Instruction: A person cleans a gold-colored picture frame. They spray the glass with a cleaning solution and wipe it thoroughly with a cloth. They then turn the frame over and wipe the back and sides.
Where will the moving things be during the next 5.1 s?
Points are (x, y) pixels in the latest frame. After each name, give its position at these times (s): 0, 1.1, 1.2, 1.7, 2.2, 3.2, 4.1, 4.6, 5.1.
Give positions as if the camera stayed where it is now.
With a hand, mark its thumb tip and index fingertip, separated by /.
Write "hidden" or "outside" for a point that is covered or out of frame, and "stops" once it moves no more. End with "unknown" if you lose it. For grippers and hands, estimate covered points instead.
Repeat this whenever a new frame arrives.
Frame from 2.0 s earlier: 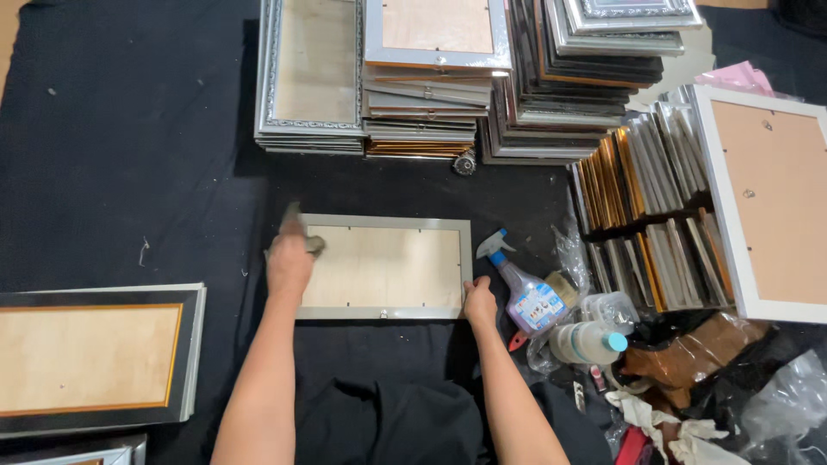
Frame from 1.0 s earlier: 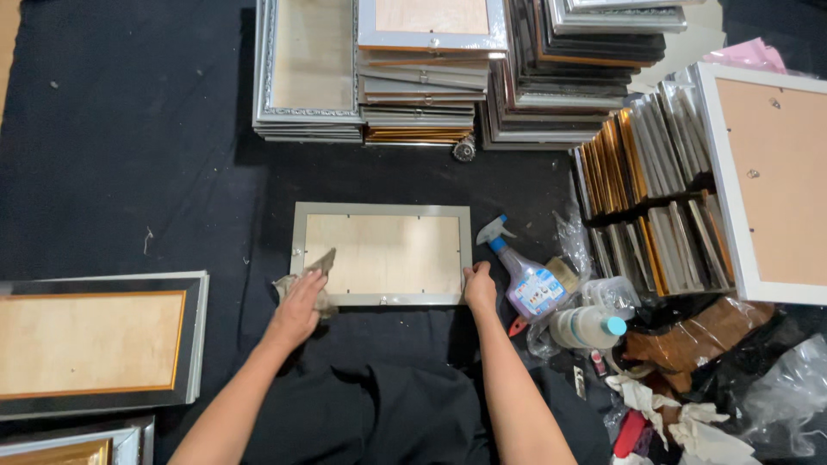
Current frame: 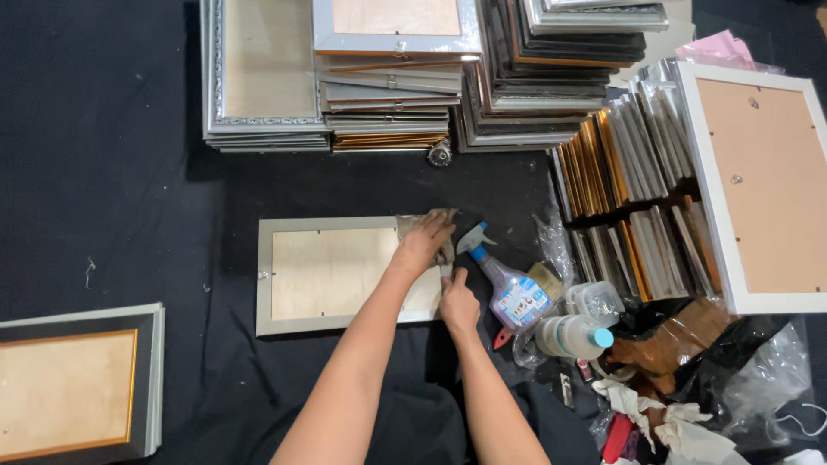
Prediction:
silver ornate picture frame: (351, 273) (361, 264) (360, 265) (366, 260) (366, 264) (361, 279) (378, 246) (221, 258) (99, 313)
gray-beige wiping cloth: (425, 230) (389, 308) (351, 307) (237, 310) (230, 336) stops
left hand: (441, 237)/(454, 226) (400, 310)/(412, 298) (361, 303)/(370, 291) (258, 317)/(234, 292) (273, 309)/(254, 297) (257, 309)/(261, 307) (256, 287)/(246, 272) (20, 311)/(31, 302) outside
right hand: (447, 277)/(453, 275) (446, 278)/(454, 275) (445, 279)/(454, 276) (449, 282)/(455, 279) (450, 280)/(459, 281) (453, 277)/(457, 277) (452, 268)/(458, 262) (335, 275)/(353, 261) (261, 321)/(256, 297)

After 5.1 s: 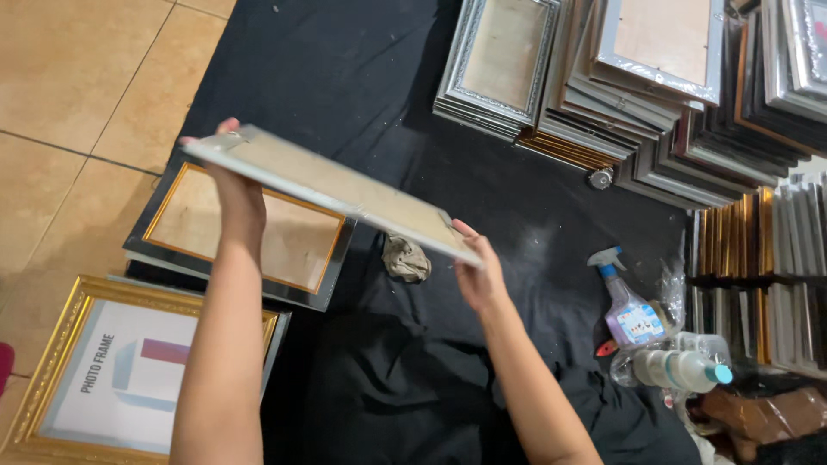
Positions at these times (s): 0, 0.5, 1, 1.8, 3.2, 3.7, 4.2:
silver ornate picture frame: (339, 191) (251, 226) (256, 227) (254, 218) (254, 234) stops
silver ornate picture frame: (501, 52) (501, 52) (501, 52) (501, 52) (503, 53) (504, 55) (503, 215)
left hand: (194, 133)/(231, 122) (128, 214)/(137, 198) (151, 202)/(147, 201) (255, 180)/(226, 146) (451, 78)/(435, 86) (426, 101)/(424, 104) (496, 306)/(484, 297)
right hand: (465, 240)/(456, 224) (359, 257)/(370, 236) (337, 265)/(352, 248) (370, 248)/(379, 239) (525, 131)/(517, 137) (515, 156)/(514, 149) (560, 230)/(548, 250)

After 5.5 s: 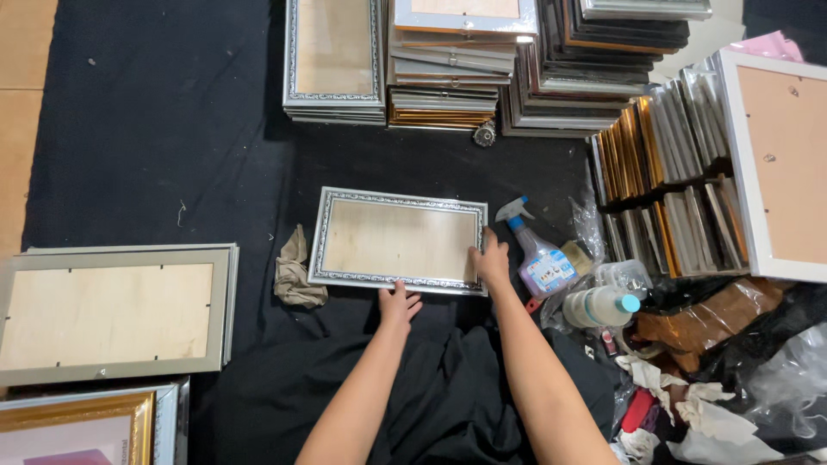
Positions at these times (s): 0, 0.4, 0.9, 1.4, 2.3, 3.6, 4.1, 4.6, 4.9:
gray-beige wiping cloth: (296, 273) (296, 273) (296, 273) (296, 273) (296, 273) (296, 273) (300, 269) (381, 254) (411, 234)
left hand: (398, 278)/(389, 280) (365, 254)/(361, 251) (333, 264)/(317, 249) (334, 264)/(317, 250) (331, 264)/(313, 247) (362, 289)/(323, 244) (320, 280)/(300, 268) (348, 251)/(341, 234) (343, 273)/(323, 239)
right hand: (472, 247)/(487, 228) (475, 245)/(485, 225) (481, 248)/(489, 231) (480, 249)/(490, 234) (507, 246)/(532, 214) (507, 235)/(535, 207) (466, 241)/(473, 218) (388, 246)/(391, 227) (409, 237)/(411, 227)

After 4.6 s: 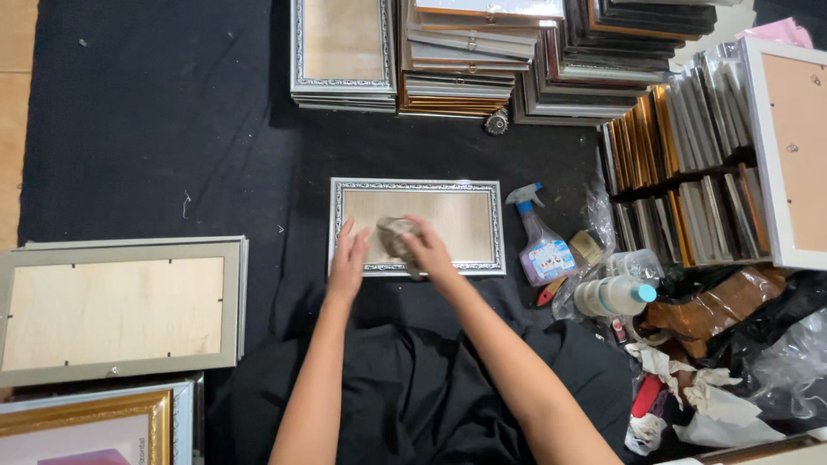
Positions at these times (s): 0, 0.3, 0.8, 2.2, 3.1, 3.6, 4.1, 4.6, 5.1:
gray-beige wiping cloth: (399, 240) (427, 221) (402, 236) (493, 241) (345, 202) (460, 177) (478, 180) (323, 185) (440, 174)
left hand: (360, 238)/(352, 220) (352, 260)/(331, 225) (349, 276)/(333, 227) (353, 272)/(331, 228) (338, 253)/(332, 219) (337, 250)/(331, 219) (331, 247)/(328, 214) (327, 248)/(324, 222) (346, 277)/(327, 220)
right hand: (401, 232)/(403, 213) (419, 223)/(421, 213) (404, 258)/(399, 243) (485, 246)/(501, 232) (349, 233)/(339, 216) (447, 196)/(447, 181) (471, 198)/(474, 179) (337, 208)/(323, 195) (430, 192)/(431, 177)

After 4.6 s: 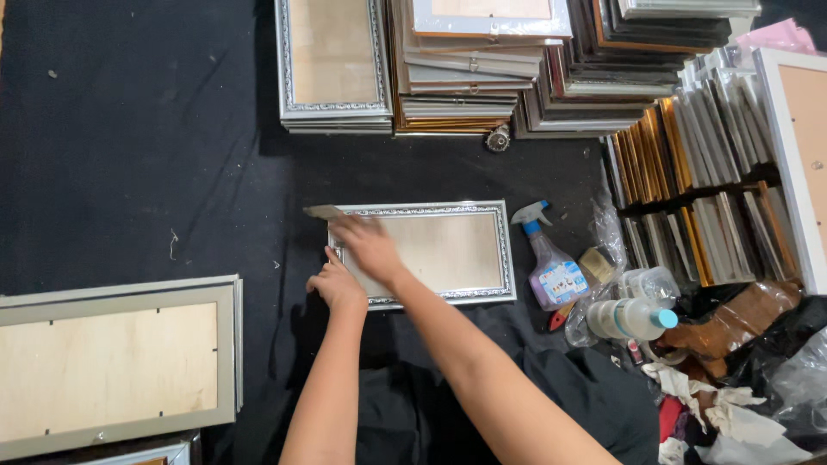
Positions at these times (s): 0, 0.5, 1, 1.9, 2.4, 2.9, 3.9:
gray-beige wiping cloth: (328, 216) (449, 195) (333, 243) (328, 203) (344, 289) (351, 238) (344, 201)
left hand: (333, 277)/(328, 249) (354, 305)/(332, 248) (354, 305)/(333, 264) (342, 290)/(300, 256) (321, 287)/(317, 248) (330, 255)/(340, 233) (357, 312)/(345, 249)
right hand: (344, 238)/(328, 226) (439, 213)/(439, 197) (335, 268)/(327, 253) (332, 221)/(330, 211) (341, 313)/(335, 303) (343, 259)/(336, 254) (355, 220)/(346, 204)

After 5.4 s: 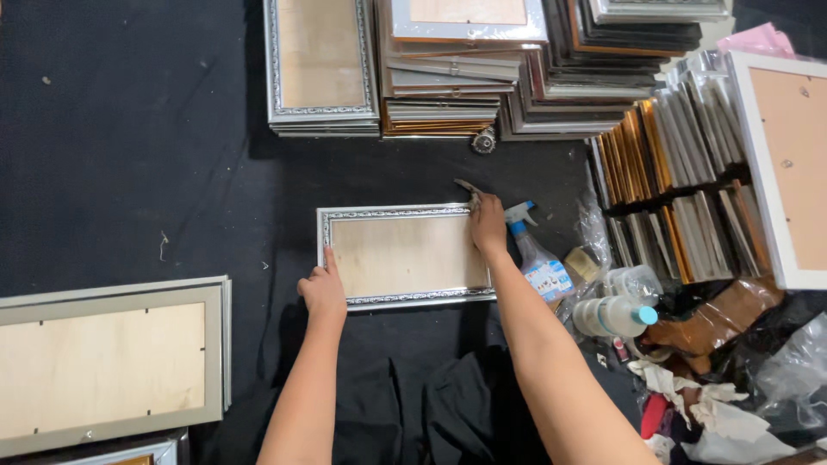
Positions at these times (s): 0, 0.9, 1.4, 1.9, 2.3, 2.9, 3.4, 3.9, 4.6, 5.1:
gray-beige wiping cloth: (472, 192) (476, 227) (490, 265) (432, 269) (355, 290) (383, 276) (344, 307) (384, 303) (361, 290) (492, 272)
left hand: (325, 278)/(328, 249) (358, 315)/(323, 250) (356, 310)/(319, 255) (358, 309)/(318, 257) (337, 284)/(318, 259) (364, 311)/(327, 260) (317, 280)/(335, 266) (321, 282)/(329, 261) (366, 295)/(329, 268) (363, 300)/(315, 275)
right hand: (476, 206)/(478, 190) (472, 253)/(478, 231) (470, 294)/(489, 271) (434, 297)/(428, 277) (363, 317)/(346, 298) (388, 305)/(379, 285) (369, 322)/(347, 314) (411, 320)/(389, 313) (386, 312)/(362, 297) (491, 267)/(501, 248)

